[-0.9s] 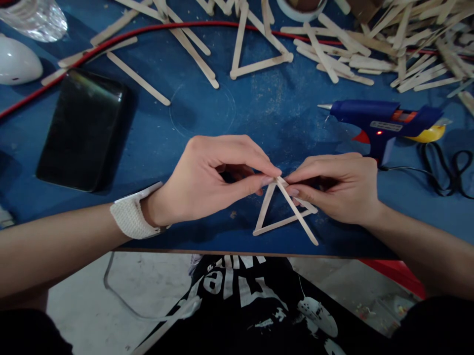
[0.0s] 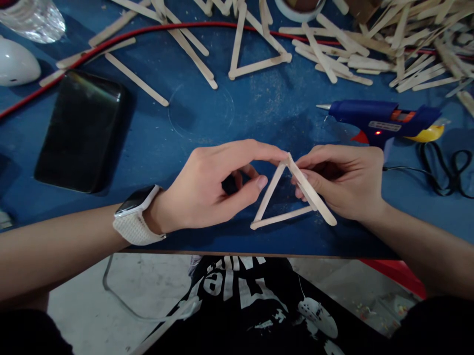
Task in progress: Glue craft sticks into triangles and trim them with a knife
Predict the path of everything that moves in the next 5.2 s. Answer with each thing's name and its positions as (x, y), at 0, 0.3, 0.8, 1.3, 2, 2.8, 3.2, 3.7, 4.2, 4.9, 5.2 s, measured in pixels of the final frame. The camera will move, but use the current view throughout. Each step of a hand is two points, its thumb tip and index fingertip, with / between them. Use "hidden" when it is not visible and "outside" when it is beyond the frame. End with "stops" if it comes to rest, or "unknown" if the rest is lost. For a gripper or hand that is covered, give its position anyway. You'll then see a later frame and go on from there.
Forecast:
craft stick triangle with an extra stick glued at one corner: (290, 194) (288, 191) (283, 184) (264, 181) (276, 181) (274, 184) (273, 188) (271, 188) (270, 189) (266, 194) (265, 196)
left hand: (264, 178)/(298, 162) (270, 178)/(299, 155) (265, 176)/(293, 149) (267, 157)/(278, 134) (262, 167)/(291, 156) (262, 166)/(290, 149) (273, 153)/(280, 143) (268, 155)/(278, 146) (282, 158)/(269, 152) (286, 169)/(272, 166) (286, 163)/(270, 168)
right hand: (285, 186)/(290, 171) (285, 186)/(294, 170) (277, 170)/(298, 147) (266, 159)/(277, 134) (274, 163)/(284, 130) (271, 171)/(287, 134) (281, 166)/(282, 137) (278, 168)/(279, 141) (276, 168)/(277, 140) (269, 175)/(274, 151) (269, 177)/(270, 157)

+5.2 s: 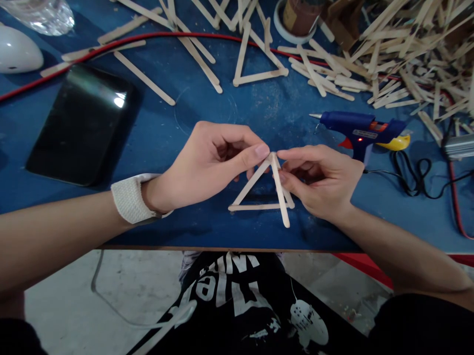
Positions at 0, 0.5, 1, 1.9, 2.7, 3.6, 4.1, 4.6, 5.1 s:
craft stick triangle with an extra stick glued at one corner: (268, 189) (266, 191) (271, 190) (279, 191) (280, 196) (281, 197) (284, 185) (284, 186) (319, 190)
left hand: (289, 158)/(272, 165) (290, 163)/(272, 168) (287, 161)/(276, 153) (292, 171)/(276, 159) (291, 175)/(280, 167) (292, 172)/(278, 170) (287, 145)/(278, 156) (260, 157)/(269, 155) (270, 175)/(268, 180)
right hand: (270, 174)/(273, 154) (269, 175)/(269, 162) (270, 178)/(274, 152) (269, 180)/(286, 173) (269, 178)/(282, 185) (272, 176)/(282, 184) (272, 172)/(280, 169) (267, 174)/(273, 164) (287, 180)/(281, 172)

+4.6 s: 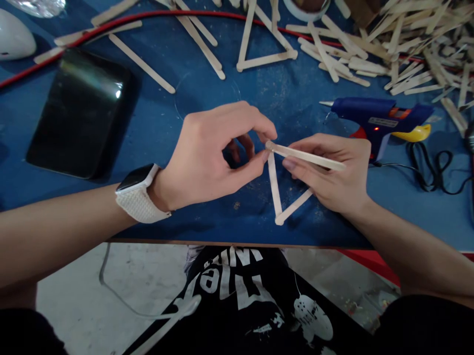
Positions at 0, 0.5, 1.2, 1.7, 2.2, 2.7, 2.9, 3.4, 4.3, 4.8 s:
craft stick triangle with an extra stick glued at one corner: (292, 179) (331, 184) (326, 190) (324, 190) (309, 190) (309, 191) (308, 191) (308, 190) (304, 175) (297, 174)
left hand: (267, 148)/(276, 146) (277, 168)/(275, 173) (281, 182)/(273, 181) (277, 168)/(278, 163) (296, 193)/(295, 169) (271, 168)/(268, 173) (270, 168)/(269, 174) (269, 165)/(268, 171) (283, 165)/(280, 150) (276, 147)/(291, 138)
right hand: (273, 167)/(280, 156) (296, 173)/(288, 165) (288, 176)/(281, 170) (291, 179)/(289, 176) (277, 179)/(283, 176) (278, 180)/(285, 177) (276, 181)/(282, 173) (277, 179)/(283, 174) (279, 165)/(286, 158) (296, 153)/(289, 156)

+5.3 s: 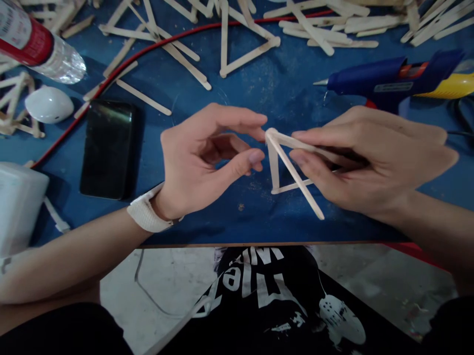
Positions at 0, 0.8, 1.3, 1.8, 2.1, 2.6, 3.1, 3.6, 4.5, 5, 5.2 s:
craft stick triangle with an extra stick glued at one corner: (292, 168) (261, 213) (240, 132) (244, 122) (256, 124) (246, 145) (255, 152) (253, 133) (270, 120) (264, 115) (269, 121)
left hand: (297, 190)/(298, 152) (286, 196)/(283, 183) (264, 146)/(279, 124) (278, 167)/(280, 147) (283, 176)/(278, 162) (289, 185)/(279, 169) (288, 189)/(278, 177) (287, 191)/(275, 183) (287, 201)/(277, 196) (282, 194)/(282, 193) (283, 196)/(285, 198)
right hand: (289, 157)/(281, 147) (276, 182)/(271, 162) (288, 144)/(295, 139) (281, 157)/(275, 154) (280, 160)/(275, 166) (278, 161)/(274, 168) (278, 169)/(274, 173) (279, 175)/(271, 170) (280, 197)/(275, 176) (285, 184)/(289, 138) (282, 153)/(275, 138)

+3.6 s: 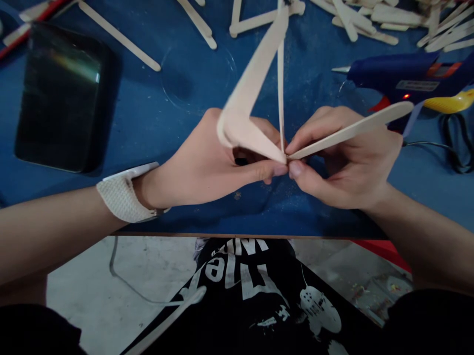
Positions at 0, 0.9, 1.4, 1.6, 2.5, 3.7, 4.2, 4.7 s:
craft stick triangle with an extra stick glued at one corner: (270, 108) (300, 92) (292, 85) (295, 95) (372, 78) (409, 80) (422, 75) (419, 75)
left hand: (299, 182)/(286, 173) (305, 194)/(288, 187) (294, 186)/(295, 184) (294, 188)/(296, 191) (284, 135)/(298, 147) (284, 126)/(291, 136) (282, 125)/(294, 128) (287, 132)/(282, 137)
right hand: (291, 164)/(286, 157) (288, 189)/(294, 163) (302, 174)/(319, 119) (304, 137)/(296, 120) (305, 123)/(310, 112) (330, 126)/(330, 109) (331, 125)/(326, 112) (325, 124)/(324, 115)

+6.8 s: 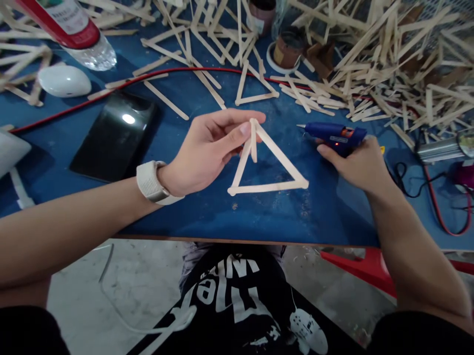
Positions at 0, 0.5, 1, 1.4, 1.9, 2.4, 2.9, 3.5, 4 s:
craft stick triangle with an extra stick glued at one corner: (264, 164) (250, 191) (252, 191) (252, 191) (254, 188) (255, 188) (256, 186) (255, 188) (253, 192)
blue hot glue gun: (337, 135) (336, 171) (318, 179) (317, 180) (317, 180) (318, 183) (317, 182) (318, 183) (319, 186)
left hand: (264, 122)/(264, 125) (272, 157)/(275, 162) (272, 159)/(273, 161) (270, 161)/(273, 163) (277, 168)/(275, 163) (278, 166)/(276, 163) (280, 166)/(277, 163) (278, 168)/(276, 164) (270, 166)/(272, 167)
right hand: (315, 148)/(320, 142) (314, 188)/(310, 170) (312, 190)/(305, 188) (309, 194)/(301, 188) (301, 193)/(306, 191) (302, 192)/(309, 192) (301, 193)/(310, 196) (303, 194)/(311, 196) (303, 196)/(310, 195)

